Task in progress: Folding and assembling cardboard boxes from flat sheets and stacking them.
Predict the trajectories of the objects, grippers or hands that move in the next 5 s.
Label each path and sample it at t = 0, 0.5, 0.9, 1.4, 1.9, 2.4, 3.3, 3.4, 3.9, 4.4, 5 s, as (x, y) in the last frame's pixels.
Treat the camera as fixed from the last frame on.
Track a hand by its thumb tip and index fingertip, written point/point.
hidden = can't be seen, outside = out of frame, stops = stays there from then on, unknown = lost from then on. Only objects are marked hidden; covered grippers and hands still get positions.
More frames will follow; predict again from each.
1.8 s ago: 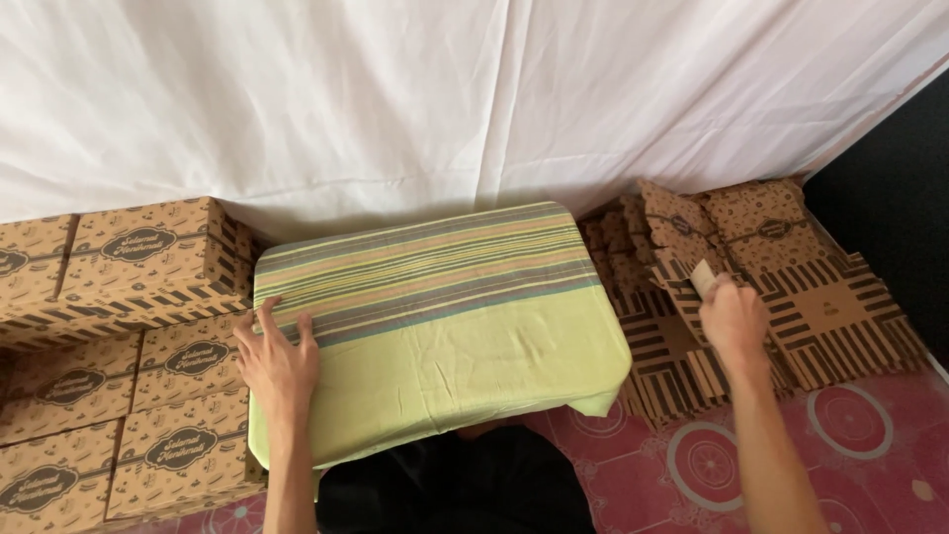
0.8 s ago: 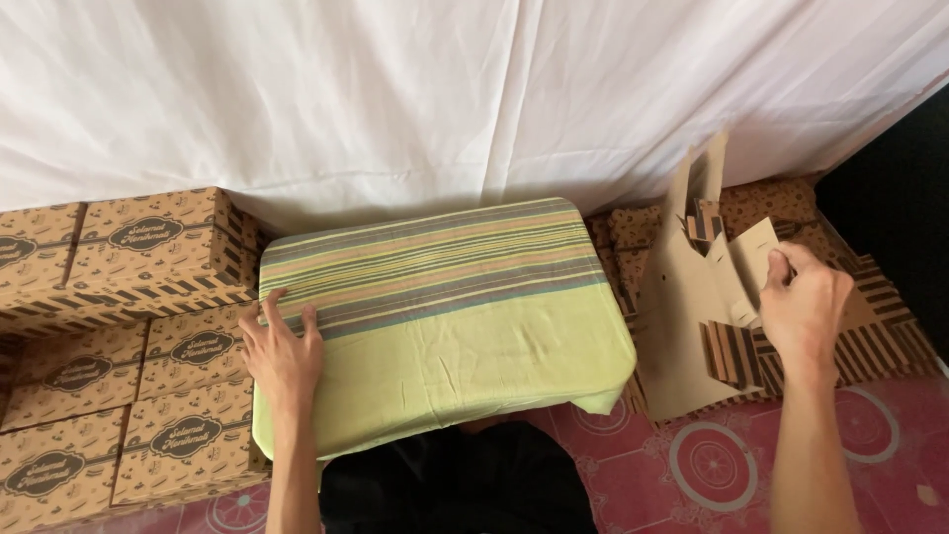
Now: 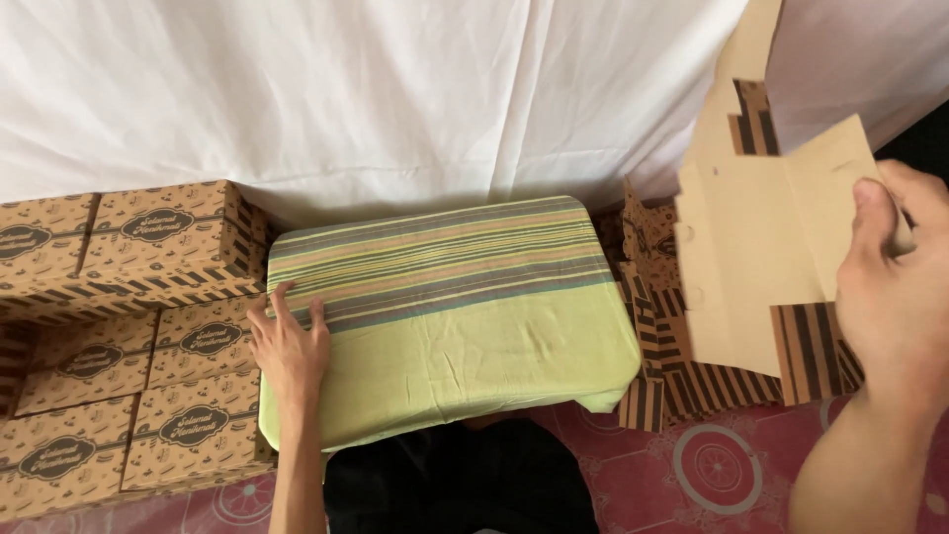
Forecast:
printed cardboard box blank with scalloped lid: (749, 230) (500, 264) (464, 294) (465, 304) stops
flat printed cardboard sheet: (649, 309) (649, 309) (649, 309) (649, 309) (695, 297) (713, 283) (727, 296) (727, 296) (703, 289) (699, 302) (699, 302)
right hand: (874, 193)/(870, 175) (665, 207)/(664, 170) (566, 291)/(567, 283) (630, 310)/(631, 292) (768, 321)/(769, 262) (715, 316)/(710, 268) (789, 364)/(828, 392) (799, 387)/(826, 388) (772, 352)/(821, 340) (743, 374)/(808, 376) (654, 292)/(662, 273)

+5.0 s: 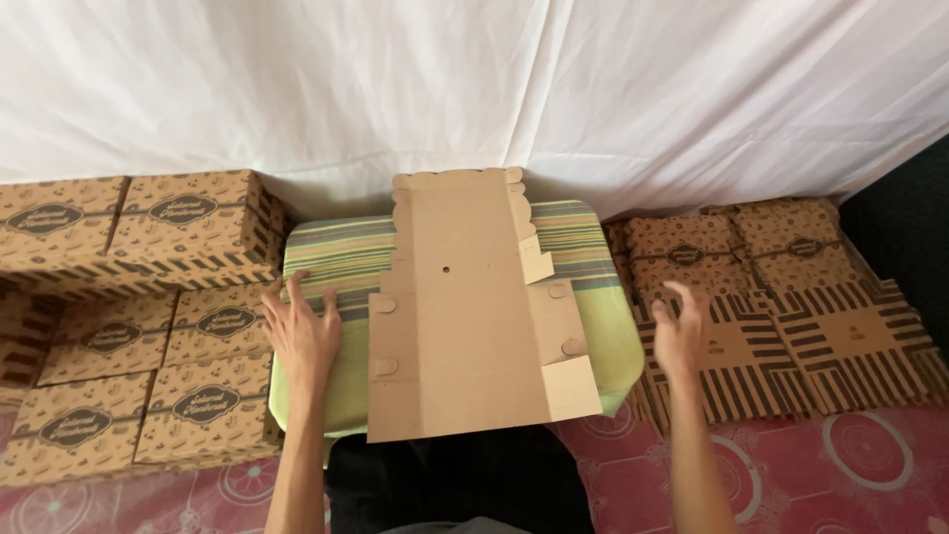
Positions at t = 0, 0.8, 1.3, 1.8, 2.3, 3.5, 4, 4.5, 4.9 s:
printed cardboard box blank with scalloped lid: (474, 304) (436, 305) (449, 305) (450, 299) (454, 301) (457, 303) (457, 302) (456, 292) (454, 294)
left hand: (328, 292)/(306, 273) (396, 378)/(367, 339) (467, 408)/(453, 354) (490, 384)/(475, 326) (492, 385)/(473, 330) (444, 336)/(444, 290) (447, 431)/(434, 370) (406, 338)/(420, 330) (393, 334)/(400, 329)
right hand: (655, 303)/(664, 286) (518, 352)/(516, 302) (521, 389)/(509, 300) (488, 368)/(487, 314) (500, 355)/(493, 305) (492, 391)/(496, 330) (494, 430)/(496, 351) (512, 330)/(506, 292) (435, 403)/(418, 379)

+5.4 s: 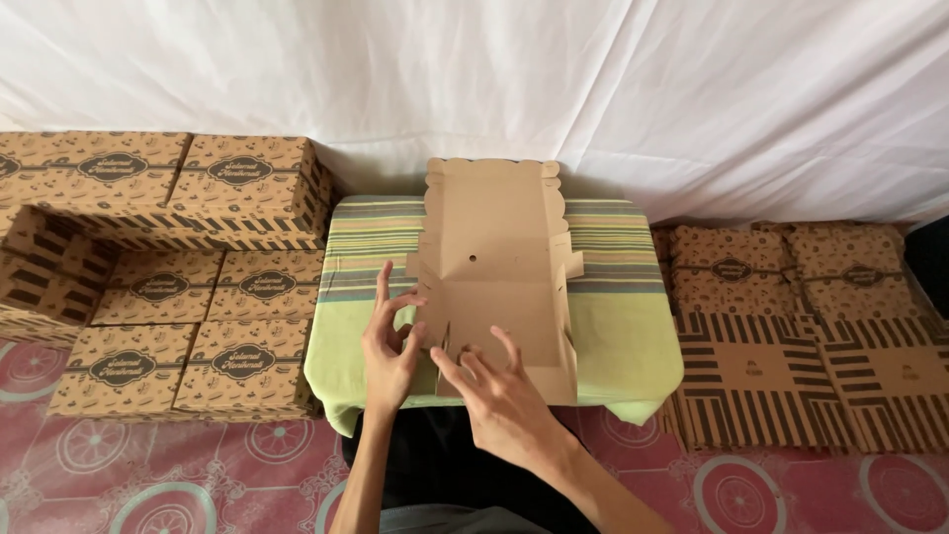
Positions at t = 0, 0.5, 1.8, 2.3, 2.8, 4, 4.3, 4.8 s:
left hand: (421, 334)/(428, 310) (421, 324)/(419, 307) (437, 331)/(419, 301) (439, 329)/(420, 300) (430, 331)/(414, 299) (443, 346)/(445, 333) (446, 344)/(450, 339) (447, 337)/(442, 346)
right hand: (471, 392)/(437, 347) (463, 354)/(432, 322) (455, 361)/(432, 331) (457, 351)/(428, 322) (461, 351)/(430, 318) (460, 345)/(459, 355) (459, 341)/(454, 349) (508, 303)/(503, 295)

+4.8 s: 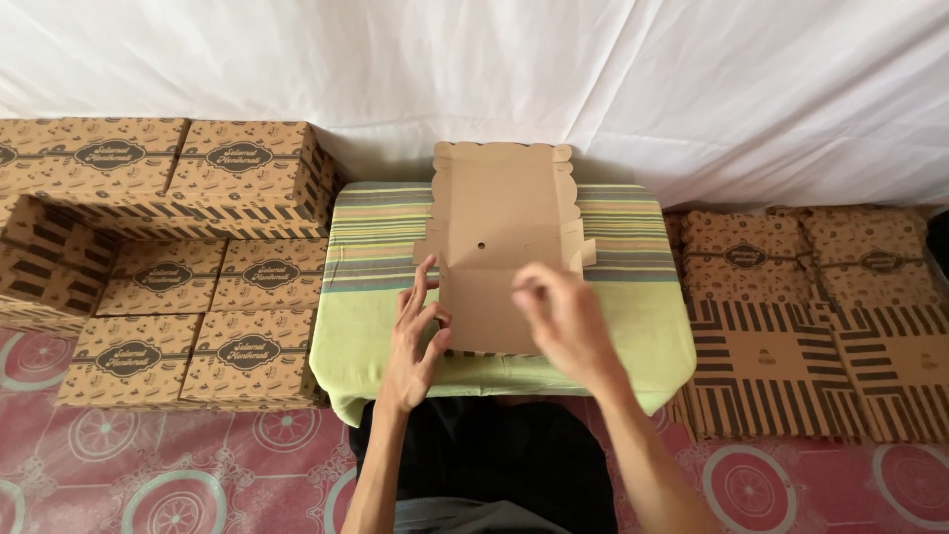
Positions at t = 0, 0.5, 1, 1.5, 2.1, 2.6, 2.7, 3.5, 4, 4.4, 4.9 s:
left hand: (452, 328)/(448, 336) (452, 329)/(446, 337) (449, 328)/(446, 336) (451, 329)/(448, 337) (453, 330)/(450, 336) (451, 328)/(450, 335) (452, 328)/(449, 335) (453, 328)/(450, 333) (448, 305)/(456, 289) (580, 348)/(575, 303) (562, 341)/(568, 303)
right hand: (515, 293)/(510, 284) (595, 326)/(598, 289) (593, 331)/(583, 315) (569, 351)/(580, 331) (570, 347)/(581, 328) (578, 341)/(590, 323) (577, 343)/(587, 324) (578, 343)/(586, 317) (580, 341)/(583, 300) (585, 341)/(575, 315) (582, 337)/(578, 313)

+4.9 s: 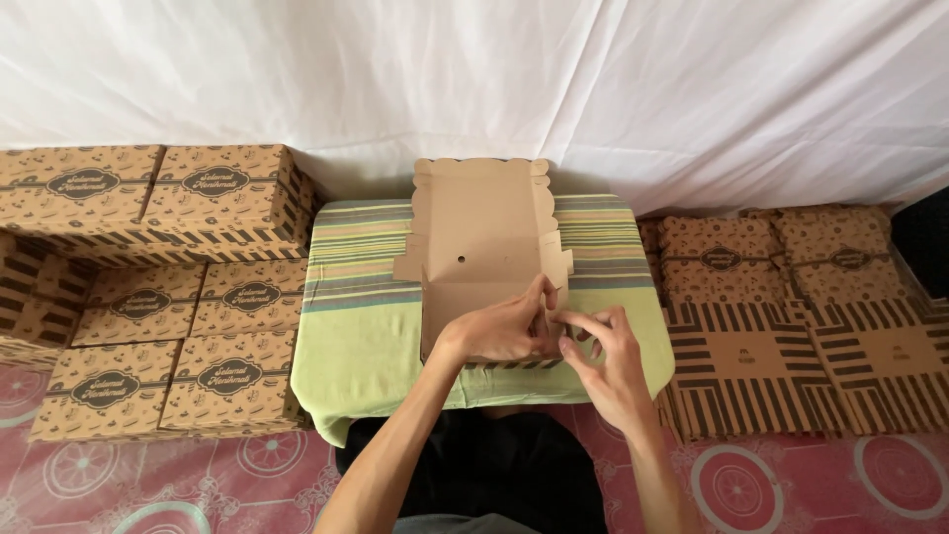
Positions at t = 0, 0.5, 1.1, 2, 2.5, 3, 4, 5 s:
left hand: (543, 347)/(547, 309) (530, 352)/(539, 315) (435, 309)/(414, 239) (440, 299)/(417, 256) (453, 274)/(443, 239) (441, 270)/(440, 251) (542, 290)/(555, 259) (537, 282)/(542, 266)
right hand: (563, 342)/(558, 319) (558, 336)/(555, 318) (545, 320)/(574, 261) (544, 303)/(543, 256) (541, 305)/(561, 253) (535, 301)/(549, 259) (552, 290)/(561, 256) (557, 289)/(563, 265)

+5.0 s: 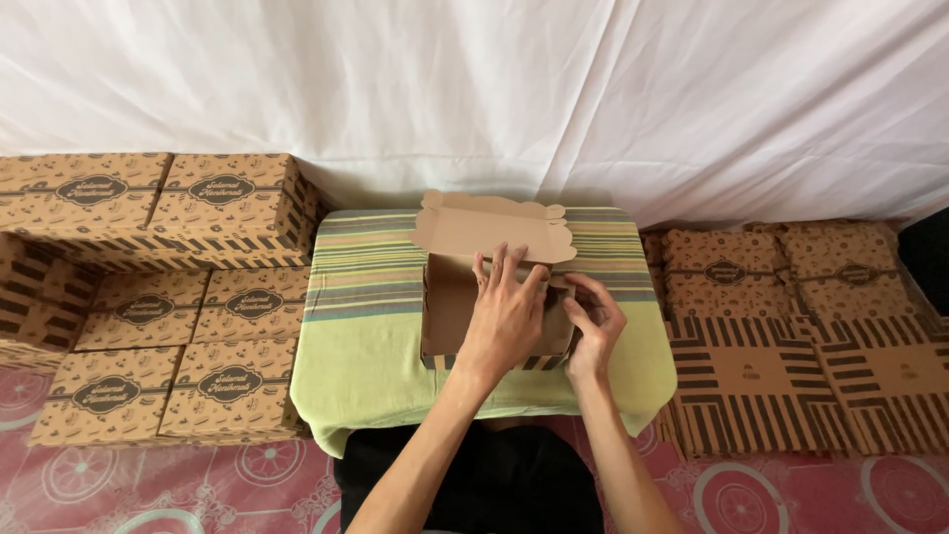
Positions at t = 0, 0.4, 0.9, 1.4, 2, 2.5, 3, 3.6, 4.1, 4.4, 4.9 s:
left hand: (540, 293)/(546, 277) (548, 289)/(547, 275) (546, 287)/(543, 280) (545, 283)/(541, 282) (538, 282)/(537, 279) (541, 285)/(536, 281) (542, 276)/(532, 280) (548, 274)/(541, 282) (544, 276)/(537, 279) stops
right hand: (560, 299)/(567, 276) (566, 300)/(573, 272) (560, 299)/(568, 270) (556, 302)/(563, 277) (554, 302)/(555, 283) (555, 304)/(557, 283) (563, 300)/(560, 280) (563, 300)/(562, 276) (556, 300)/(557, 276) (554, 300)/(554, 279) (555, 283)/(548, 261)

